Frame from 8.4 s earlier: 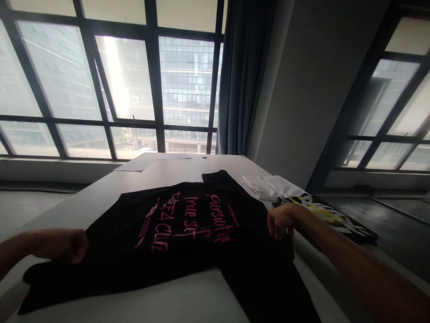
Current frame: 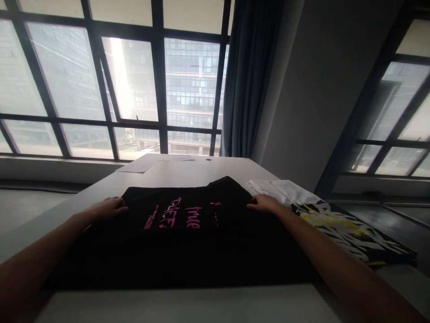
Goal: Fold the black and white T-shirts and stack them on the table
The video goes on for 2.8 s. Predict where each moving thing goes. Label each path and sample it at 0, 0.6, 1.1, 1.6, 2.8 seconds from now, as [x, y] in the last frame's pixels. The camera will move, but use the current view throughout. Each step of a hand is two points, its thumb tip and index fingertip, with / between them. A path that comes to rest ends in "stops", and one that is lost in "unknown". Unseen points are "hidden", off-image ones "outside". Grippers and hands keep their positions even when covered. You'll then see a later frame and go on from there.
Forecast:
black T-shirt with pink lettering: [185, 233] [187, 234] [186, 240] [179, 238] [184, 245]
left hand: [128, 209]/[124, 209] [140, 192]/[145, 185] [116, 203]/[122, 200] [113, 207]/[120, 204] [98, 218]/[112, 213]
right hand: [247, 206]/[252, 203] [234, 188]/[236, 182] [252, 205]/[251, 200] [241, 193]/[239, 188] [261, 224]/[255, 221]

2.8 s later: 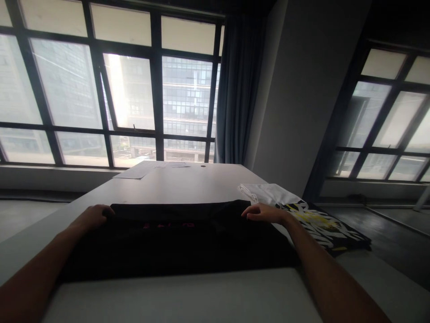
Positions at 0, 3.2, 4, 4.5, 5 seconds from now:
black T-shirt with pink lettering: [180, 240] [178, 238] [164, 218] [156, 221] [156, 221]
left hand: [100, 219]/[113, 215] [122, 218]/[121, 208] [114, 216]/[115, 212] [102, 218]/[109, 213] [111, 219]/[113, 219]
right hand: [246, 219]/[242, 218] [240, 210]/[244, 199] [214, 159]/[219, 154] [202, 217]/[202, 205] [188, 223]/[183, 222]

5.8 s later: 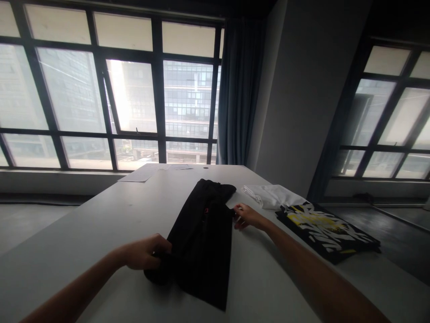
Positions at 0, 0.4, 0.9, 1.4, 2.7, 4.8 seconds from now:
black T-shirt with pink lettering: [200, 235] [198, 239] [206, 242] [225, 261] [214, 226] [221, 226]
left hand: [163, 269]/[168, 264] [167, 243]/[167, 245] [172, 260]/[181, 250] [190, 274]/[194, 274] [191, 180]/[188, 176] [194, 231]/[194, 232]
right hand: [230, 210]/[232, 214] [217, 236]/[227, 212] [236, 252]/[225, 242] [254, 228]/[251, 232] [221, 178]/[224, 172] [255, 218]/[251, 223]

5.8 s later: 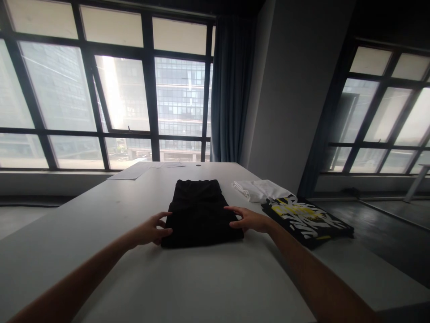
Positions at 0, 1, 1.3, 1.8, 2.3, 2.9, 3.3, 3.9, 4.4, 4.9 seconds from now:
black T-shirt with pink lettering: [200, 215] [199, 235] [200, 233] [199, 231] [200, 233] [200, 231] [198, 215] [195, 216] stops
left hand: [175, 231]/[173, 216] [172, 228]/[171, 220] [169, 217]/[172, 204] [185, 245]/[192, 228] [153, 236]/[169, 226] [166, 237]/[173, 240] [165, 203]/[171, 205] [170, 218]/[169, 202] [168, 223]/[167, 215] [194, 210]/[192, 202]
right hand: [229, 225]/[224, 207] [226, 223]/[222, 212] [228, 211]/[224, 196] [213, 234]/[210, 217] [242, 234]/[225, 219] [241, 230]/[230, 233] [229, 200]/[224, 201] [224, 211]/[219, 198] [225, 215]/[222, 206] [194, 212]/[194, 202]

